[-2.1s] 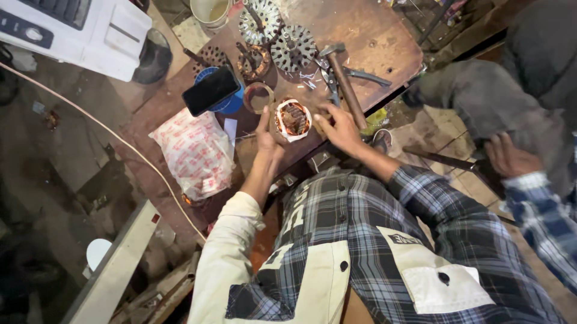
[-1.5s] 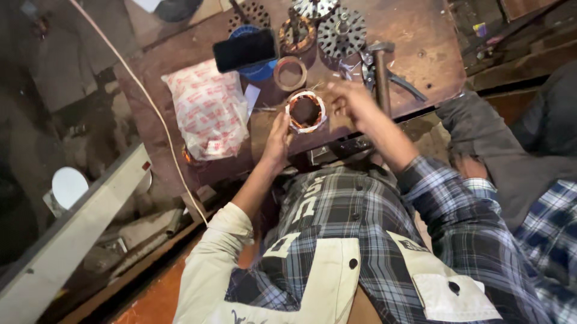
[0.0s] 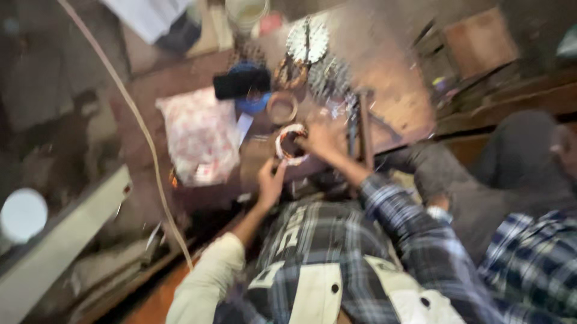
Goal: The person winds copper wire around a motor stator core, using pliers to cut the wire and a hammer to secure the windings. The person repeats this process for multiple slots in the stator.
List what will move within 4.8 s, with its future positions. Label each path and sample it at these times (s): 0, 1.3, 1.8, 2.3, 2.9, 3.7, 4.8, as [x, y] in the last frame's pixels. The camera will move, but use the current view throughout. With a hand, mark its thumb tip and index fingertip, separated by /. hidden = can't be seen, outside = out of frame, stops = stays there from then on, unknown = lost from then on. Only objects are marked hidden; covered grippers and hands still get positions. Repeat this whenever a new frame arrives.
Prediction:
stator with copper windings and white binding: [292, 144] [280, 150] [277, 149] [282, 142] [289, 140] [293, 139] [290, 142]
hammer with wooden handle: [365, 124] [365, 124] [365, 124] [407, 100] [328, 158] [319, 151] [316, 154]
left hand: [284, 161]/[282, 163] [258, 129]/[275, 128] [258, 127]/[273, 128] [275, 118]/[281, 122] [284, 123]/[288, 130] [289, 127]/[295, 132] [286, 125]/[292, 133]
right hand: [299, 140]/[309, 122] [311, 108]/[305, 106] [447, 67]/[447, 67] [401, 112]/[432, 88] [323, 169]/[330, 147] [316, 162]/[320, 150] [314, 166]/[316, 151]

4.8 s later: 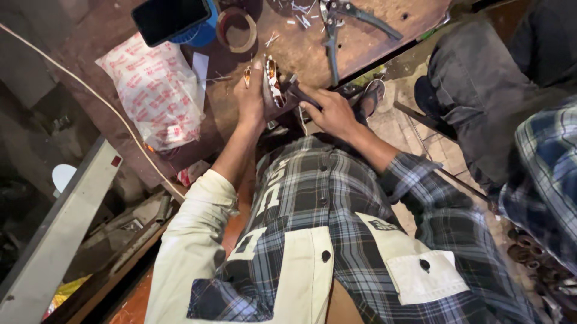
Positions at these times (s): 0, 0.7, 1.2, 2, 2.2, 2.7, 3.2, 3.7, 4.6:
stator with copper windings and white binding: [268, 85] [270, 80] [271, 85] [271, 79] [264, 71] [280, 90] [280, 92] [267, 87] [279, 65]
hammer with wooden handle: [300, 94] [300, 83] [313, 82] [300, 81] [318, 74] [314, 90] [311, 87] outside outside
left hand: [256, 65]/[268, 71] [251, 57]/[265, 63] [248, 63]/[262, 69] [246, 60]/[265, 65] [267, 75]/[267, 69] [263, 64]/[275, 72] [262, 64]/[273, 70] [270, 78]/[253, 79] [248, 79]/[261, 67]
right hand: [303, 106]/[302, 86] [303, 98]/[304, 81] [312, 93]/[316, 76] [303, 97]/[302, 76] [315, 89]/[321, 70] [314, 102]/[317, 85] [314, 99]/[315, 83] [371, 20]/outside [291, 112]/[289, 113]

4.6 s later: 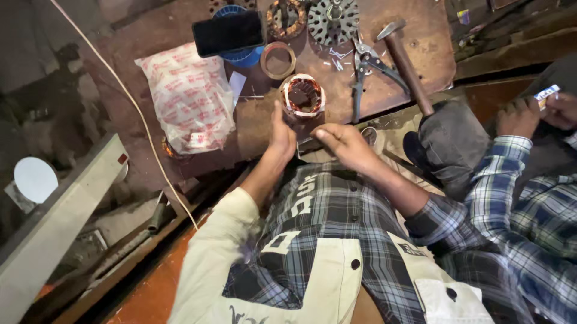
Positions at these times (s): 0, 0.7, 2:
stator with copper windings and white binding: [304, 97] [295, 110] [318, 105]
left hand: [276, 102]/[286, 97] [275, 173]/[277, 171] [308, 104]/[307, 91]
right hand: [318, 132]/[313, 135] [306, 102]/[305, 85] [316, 101]/[314, 90]

